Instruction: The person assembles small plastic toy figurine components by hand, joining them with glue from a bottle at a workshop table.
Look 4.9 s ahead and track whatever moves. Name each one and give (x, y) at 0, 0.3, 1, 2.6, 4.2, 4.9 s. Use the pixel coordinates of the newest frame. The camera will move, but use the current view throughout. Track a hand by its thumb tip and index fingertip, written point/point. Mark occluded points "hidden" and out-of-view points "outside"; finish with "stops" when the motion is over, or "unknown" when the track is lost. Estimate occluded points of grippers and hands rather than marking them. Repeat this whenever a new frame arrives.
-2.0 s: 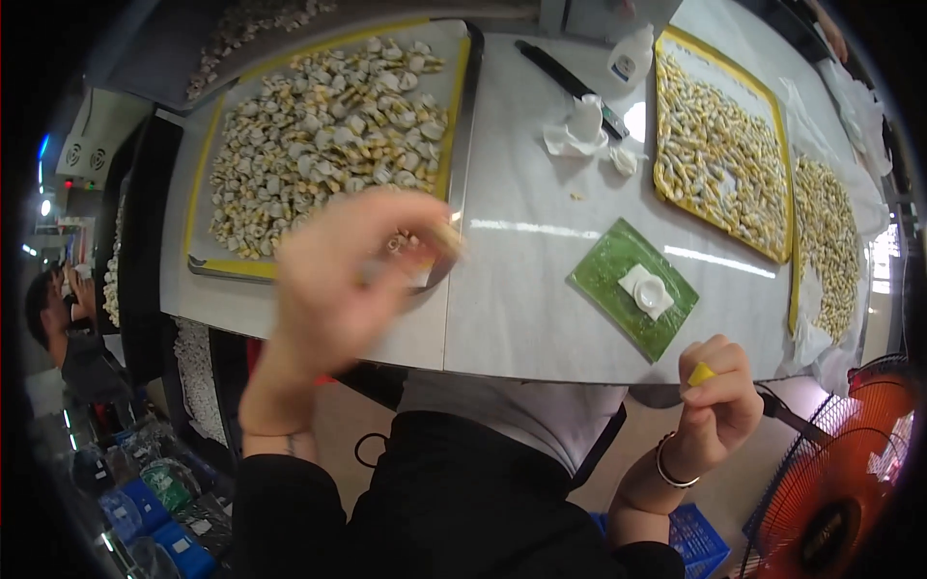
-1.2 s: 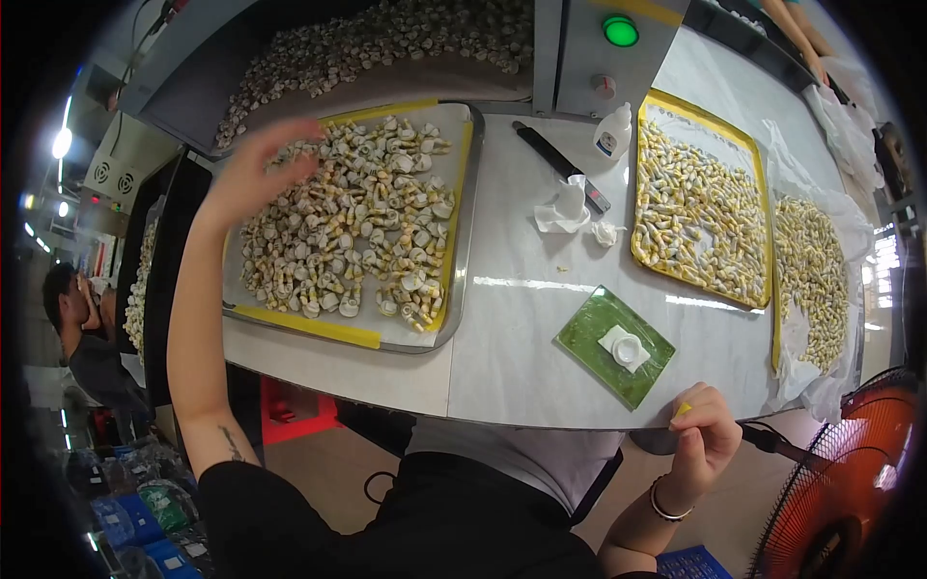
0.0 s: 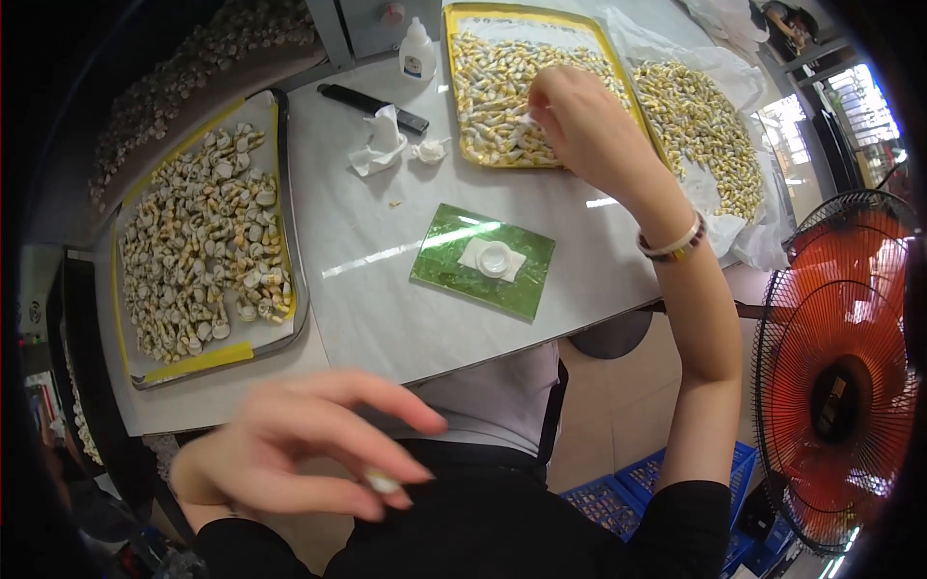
white and gold figurine torso: (381, 481) (450, 439) (456, 372) (496, 410) (484, 392) (431, 346)
small white and gold figurine arm: hidden (532, 254) (505, 267) (500, 388) hidden hidden
left hand: (395, 509)/(398, 473) (452, 473)/(482, 432) (430, 366)/(467, 349) (479, 391)/(478, 389) (473, 413)/(451, 349) (422, 360)/(409, 331)
right hand: (538, 111)/(541, 104) (549, 255)/(540, 245) (528, 264)/(520, 257) (512, 389)/(517, 375) (708, 209)/(714, 186) (689, 110)/(696, 97)

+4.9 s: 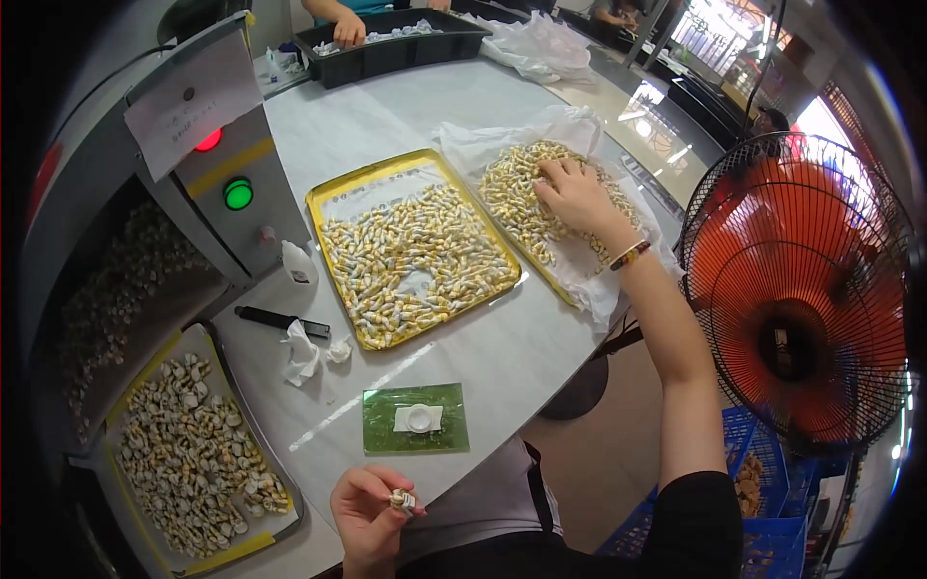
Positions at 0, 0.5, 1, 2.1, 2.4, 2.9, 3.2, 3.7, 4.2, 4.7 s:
white and gold figurine torso: (403, 501) (407, 497) (415, 492) (409, 477) (408, 476) (408, 480) (406, 478) (401, 496) (398, 499) (384, 491)
left hand: (400, 513)/(383, 495) (396, 511)/(379, 489) (407, 513)/(389, 492) (406, 504)/(388, 482) (402, 506)/(386, 480) (405, 507)/(397, 481) (405, 504)/(395, 477) (400, 527)/(389, 492) (379, 532)/(378, 492) (354, 519)/(360, 479)
right hand: (544, 184)/(547, 165) (585, 218)/(579, 202) (580, 229)/(574, 222) (599, 231)/(594, 224) (595, 225)/(595, 220) (596, 227)/(596, 226) (602, 226)/(600, 221) (497, 359)/(493, 352) (446, 411)/(436, 409) (454, 416)/(444, 414)

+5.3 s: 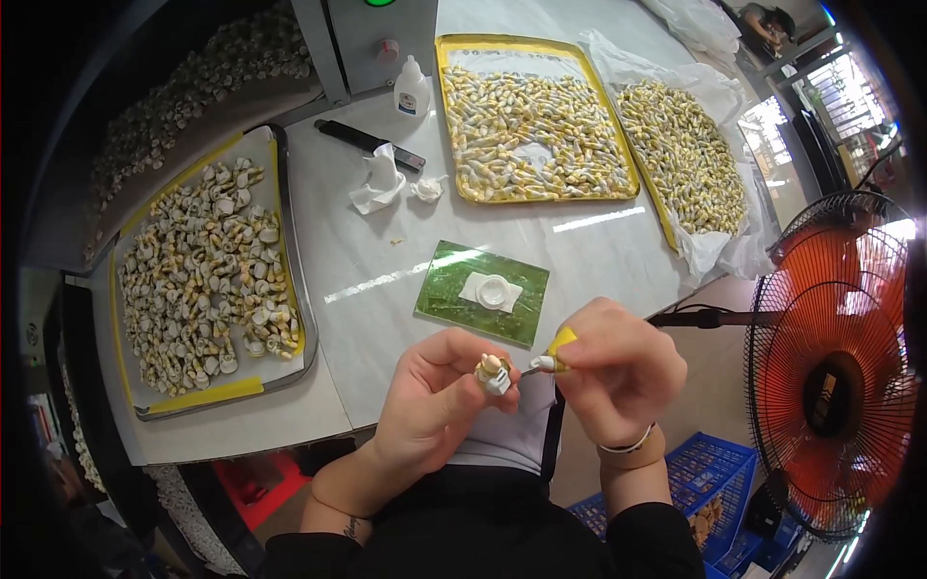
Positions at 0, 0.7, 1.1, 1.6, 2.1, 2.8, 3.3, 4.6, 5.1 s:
crumpled white tissue: (378, 181) (378, 181) (378, 181) (378, 181) (378, 181) (375, 156) (361, 163) (389, 176) (389, 176)
white and gold figurine torso: (495, 378) (510, 429) hidden hidden hidden (535, 368) (535, 368) (535, 368) (537, 389)
small white and gold figurine arm: (488, 363) (494, 390) hidden hidden hidden hidden hidden hidden hidden
small white and gold figurine arm: (543, 363) (528, 392) (620, 333) (669, 325) (670, 314) (649, 315) (637, 272) (653, 257) (655, 268)
left hand: (463, 385)/(496, 355) (494, 407)/(503, 384) (434, 326)/(462, 310) (437, 340)/(471, 336) (372, 218)/(367, 174) (365, 184)/(352, 171) (349, 180)/(337, 169) (398, 378)/(405, 375) (531, 387)/(549, 366)
right hand: (556, 364)/(563, 351) (538, 403)/(541, 394) (612, 344)/(639, 335) (672, 338)/(680, 326) (672, 328)/(678, 318) (659, 323)/(662, 319) (643, 279)/(647, 271) (658, 269)/(657, 255) (664, 281)/(663, 267)

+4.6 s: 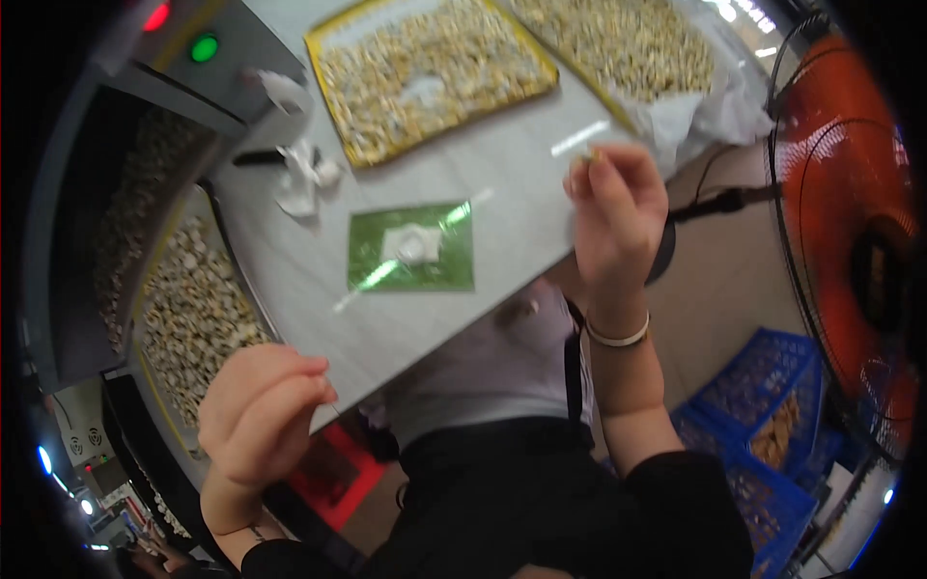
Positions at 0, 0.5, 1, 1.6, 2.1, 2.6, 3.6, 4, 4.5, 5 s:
white and gold figurine torso: (530, 307) (528, 333) (524, 368) (433, 389) (384, 379) (355, 392) (356, 378) (366, 379) (368, 384) (377, 393)
small white and gold figurine arm: hidden hidden hidden hidden (423, 409) (382, 417) (383, 378) (399, 379) (405, 379) (427, 412)
small white and gold figurine arm: (588, 155) (582, 168) (588, 159) (546, 216) (480, 247) (432, 265) (469, 257) (406, 374) (421, 382) (424, 389)
left hand: (322, 380)/(314, 379) (535, 331)/(546, 304) (512, 366)/(526, 347) (437, 404)/(451, 366) (407, 408)/(421, 348) (349, 399)/(406, 359) (344, 385)/(410, 347) (351, 385)/(409, 359) (361, 385)/(408, 368) (421, 421)/(394, 381)
right hand: (600, 166)/(594, 149) (600, 180)/(595, 163) (614, 176)/(605, 153) (561, 221)/(555, 200) (493, 245)/(484, 224) (454, 264)/(440, 255) (479, 272)/(467, 256) (414, 383)/(415, 370) (449, 380)/(413, 381) (435, 391)/(426, 388)

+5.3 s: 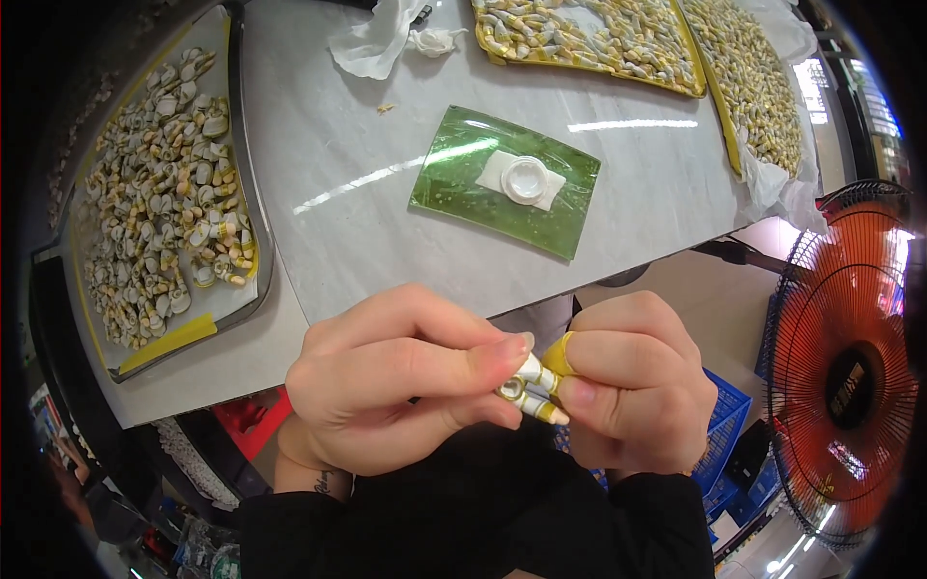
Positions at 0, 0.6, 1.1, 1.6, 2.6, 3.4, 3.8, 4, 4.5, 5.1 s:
white and gold figurine torso: (516, 379) (509, 381) (513, 361) (519, 376) (531, 361) hidden hidden hidden hidden hidden
small white and gold figurine arm: (543, 410) (538, 413) (501, 388) (509, 362) hidden hidden hidden hidden hidden hidden
small white and gold figurine arm: (540, 375) (533, 375) (527, 385) (517, 395) hidden hidden hidden hidden hidden hidden
left hand: (520, 437)/(504, 362) (517, 438)/(488, 359) (526, 394)/(511, 324) (511, 403)/(508, 342) (516, 378)/(532, 328) (145, 209)/(141, 188) (155, 40)/(151, 16) unknown
right hand: (539, 390)/(573, 379) (532, 397)/(565, 388) (527, 361)/(552, 348) (535, 379)/(551, 362) (572, 370)/(573, 358) (642, 175)/(637, 172) (635, 168)/(633, 168) (642, 165)/(640, 165) (643, 166)/(643, 163) (673, 51)/(687, 50)

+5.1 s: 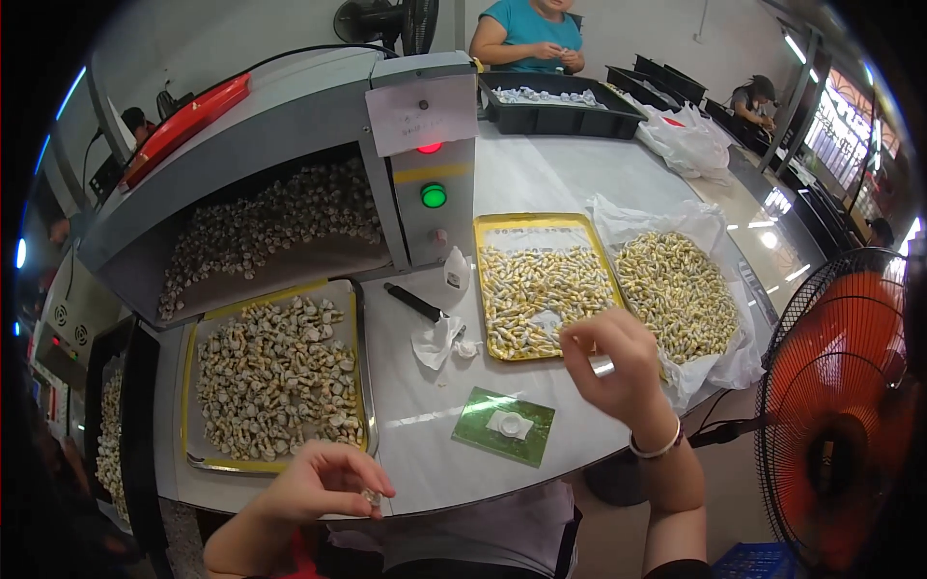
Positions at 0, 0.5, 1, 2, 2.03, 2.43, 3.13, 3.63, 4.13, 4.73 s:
white and gold figurine torso: (372, 501) (429, 474) (430, 466) hidden hidden hidden hidden hidden hidden hidden
left hand: (368, 505)/(374, 485) (400, 479)/(425, 459) (408, 466)/(422, 450) (455, 441)/(466, 427) (451, 442)/(462, 429) (407, 461)/(449, 430) (392, 474)/(460, 433) (429, 474)/(469, 451) (436, 474)/(470, 444) (453, 469)/(469, 438)
right hand: (571, 342)/(574, 340) (553, 309)/(554, 305) (784, 85)/(715, 181) (576, 301)/(580, 295) (573, 302)/(580, 296) (587, 282)/(587, 286) (579, 279)/(580, 278) (566, 276)/(578, 276) (580, 261)/(581, 258) (590, 262)/(593, 256)

